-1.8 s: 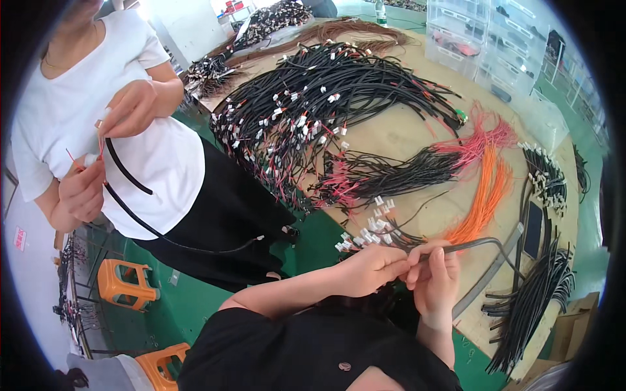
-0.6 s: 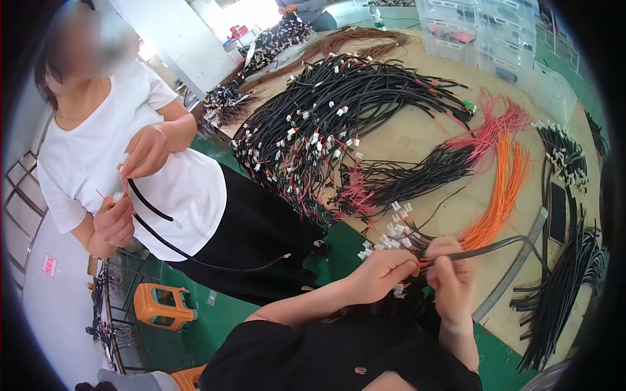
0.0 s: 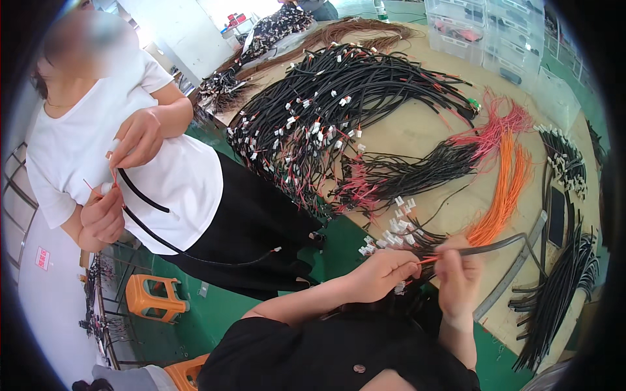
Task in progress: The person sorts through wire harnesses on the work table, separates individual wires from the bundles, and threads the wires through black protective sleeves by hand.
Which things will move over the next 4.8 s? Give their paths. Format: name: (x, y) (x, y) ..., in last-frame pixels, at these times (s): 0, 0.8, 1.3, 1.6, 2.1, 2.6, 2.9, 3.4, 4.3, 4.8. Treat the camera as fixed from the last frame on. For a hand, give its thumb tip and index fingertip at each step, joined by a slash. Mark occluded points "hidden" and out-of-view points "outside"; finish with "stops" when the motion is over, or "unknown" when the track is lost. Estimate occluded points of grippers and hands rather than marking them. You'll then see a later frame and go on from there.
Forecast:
black protective sleeve: (511, 239) (493, 239) (490, 228) (484, 222) (481, 225) (454, 229) (424, 241) (440, 229) (435, 210) (434, 237)
orange and pink wires with connectors: (426, 261) (416, 260) (380, 277) (367, 278) (387, 252) hidden hidden hidden (323, 282) (323, 290)
left hand: (418, 266)/(420, 271) (404, 259)/(410, 263) (384, 239)/(387, 253) (370, 241)/(370, 258) (373, 251)/(386, 264) (383, 274)/(385, 271) (368, 277)/(367, 271) (356, 270)/(358, 264) (300, 251)/(304, 257) (298, 258)/(302, 264)
right hand: (448, 251)/(439, 255) (427, 252)/(420, 250) (402, 237)/(394, 237) (391, 238)/(384, 244) (409, 236)/(397, 241) (403, 242)/(394, 245) (392, 248)/(381, 256) (369, 253)/(360, 259) (476, 204)/(468, 204) (540, 213)/(535, 202)

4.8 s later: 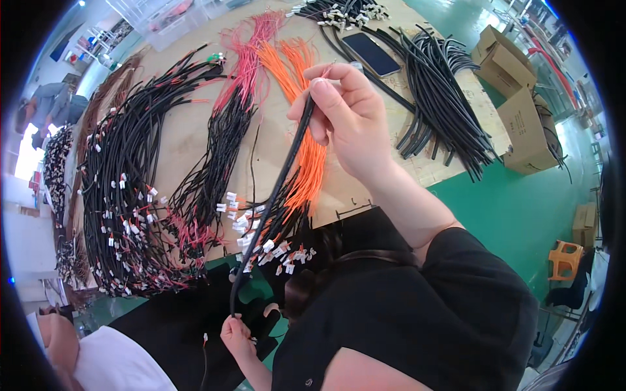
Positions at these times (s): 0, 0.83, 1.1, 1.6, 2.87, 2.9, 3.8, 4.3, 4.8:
black protective sleeve: (271, 203) (327, 231) (370, 261) hidden hidden hidden hidden hidden hidden
orange and pink wires with connectors: (250, 339) (245, 322) (231, 354) hidden hidden hidden hidden hidden hidden
orange and pink wires with connectors: hidden hidden hidden hidden hidden hidden (251, 159) (229, 215) (202, 277)
left hand: (230, 317)/(238, 317) (260, 314)/(259, 310) (240, 335)/(237, 335) (97, 256)/(91, 251) (226, 184)/(225, 180) (239, 181)/(236, 177) (219, 174)/(214, 173) (193, 317)/(195, 317) (193, 342)/(202, 341)
right hand: (325, 80)/(310, 77) (476, 68)/(454, 79) (533, 95)/(520, 102) outside (333, 193)/(323, 189) (334, 193)/(323, 188) (297, 207)/(285, 199) (256, 130)/(249, 133) (259, 109)/(252, 108)

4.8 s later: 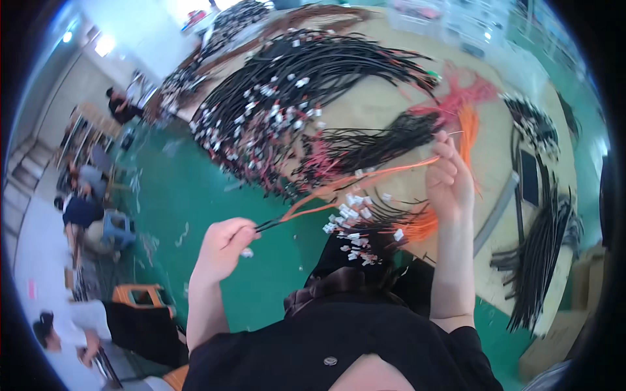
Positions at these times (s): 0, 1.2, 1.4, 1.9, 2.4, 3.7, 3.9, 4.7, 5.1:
orange and pink wires with connectors: (318, 195) (359, 213) (394, 171) (313, 177) (347, 219) (391, 215) (380, 225) (373, 226) (371, 225)
left hand: (244, 226)/(249, 233) (307, 221)/(302, 206) (390, 185)/(399, 189) (291, 162)/(299, 169) (335, 226)/(346, 229) (375, 231)/(382, 231) (377, 225)/(384, 228) (370, 224)/(382, 226) (365, 225)/(371, 226)
right hand: (451, 142)/(450, 138) (426, 154)/(416, 151) (406, 164)/(393, 161) (419, 202)/(416, 188) (356, 237)/(345, 212) (414, 194)/(399, 194) (396, 208)/(377, 211) (379, 230)/(375, 220) (416, 225)/(424, 206)

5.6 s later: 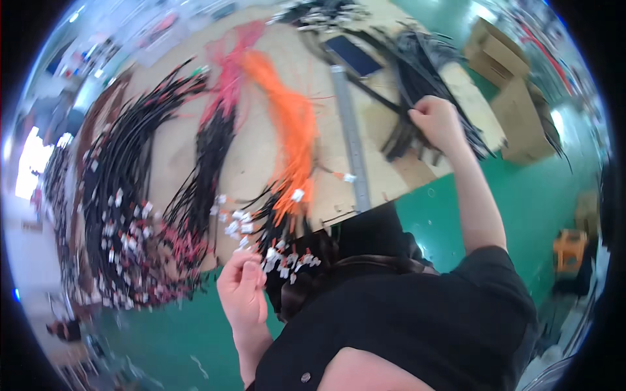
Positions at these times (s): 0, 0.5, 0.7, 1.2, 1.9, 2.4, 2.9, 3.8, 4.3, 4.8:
orange and pink wires with connectors: (254, 256) (239, 270) (238, 264) (234, 264) (243, 276) (248, 283) (250, 288) (243, 275) (245, 275) (241, 291)
black protective sleeve: (415, 98) (270, 151) (261, 164) (264, 192) (280, 227) (275, 135) (289, 116) (284, 127) (256, 191) (226, 219)
left hand: (244, 261)/(249, 257) (238, 275)/(235, 264) (238, 271)/(234, 262) (235, 268)/(227, 262) (230, 264)/(233, 248) (241, 295)/(254, 301) (239, 289)/(251, 277) (246, 287)/(256, 281) (255, 280)/(255, 271) (244, 303)/(251, 302)
right hand: (416, 112)/(420, 113) (251, 203)/(244, 205) (242, 222)/(240, 207) (238, 237)/(243, 220) (259, 263)/(250, 252) (256, 205)/(249, 219) (234, 232)/(240, 259) (237, 234)/(235, 251) (240, 262)/(242, 270) (225, 256)/(232, 272)

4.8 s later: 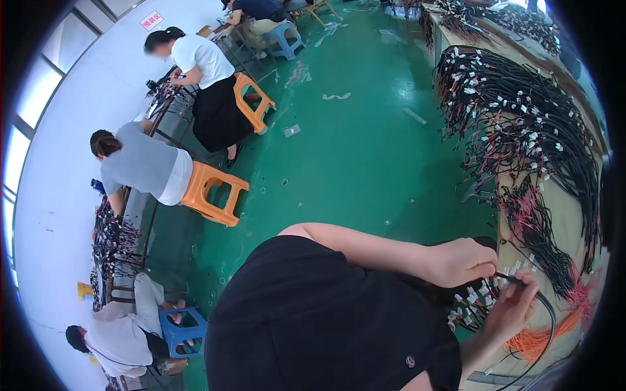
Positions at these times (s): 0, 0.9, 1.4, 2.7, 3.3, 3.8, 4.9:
orange and pink wires with connectors: (499, 275) (497, 290) hidden hidden hidden hidden hidden
black protective sleeve: (551, 313) (537, 338) (538, 318) hidden hidden hidden hidden
orange and pink wires with connectors: (512, 351) (512, 351) (512, 351) (512, 351) (512, 351) (514, 349) (514, 293)
left hand: (491, 273)/(483, 274) (488, 290)/(484, 288) (489, 283)/(482, 281) (519, 52)/(496, 17) (562, 233)/(562, 229) (531, 322)/(528, 317) (496, 275)/(482, 275)
right hand: (529, 284)/(515, 278) (517, 296)/(507, 287) (504, 279)/(495, 278) unknown

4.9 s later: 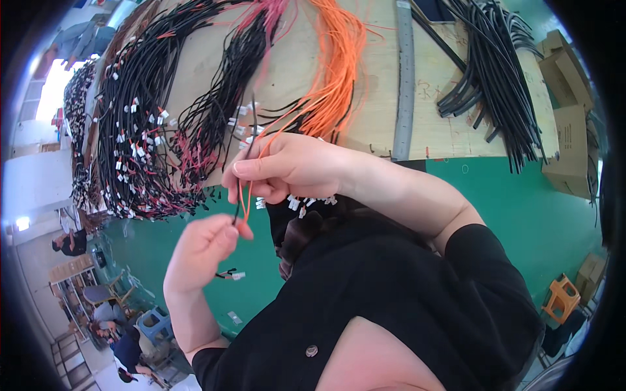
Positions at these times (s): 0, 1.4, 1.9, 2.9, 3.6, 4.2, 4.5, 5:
orange and pink wires with connectors: (243, 195) (266, 170) (258, 169) (266, 174) (282, 175) (273, 164) (270, 168) (276, 174)
left hand: (236, 229)/(246, 239) (271, 183)/(282, 184) (274, 186)/(284, 185) (266, 184)/(268, 169) (287, 208)/(294, 200) (274, 168)/(284, 162) (272, 172)/(282, 166) (268, 178)/(276, 177)
right hand: (239, 157)/(233, 179) (264, 134)/(263, 147) (275, 117)/(264, 133) (278, 182)/(272, 178) (299, 117)/(293, 121) (288, 156)/(268, 141) (282, 164)/(259, 150) (301, 160)/(298, 149)

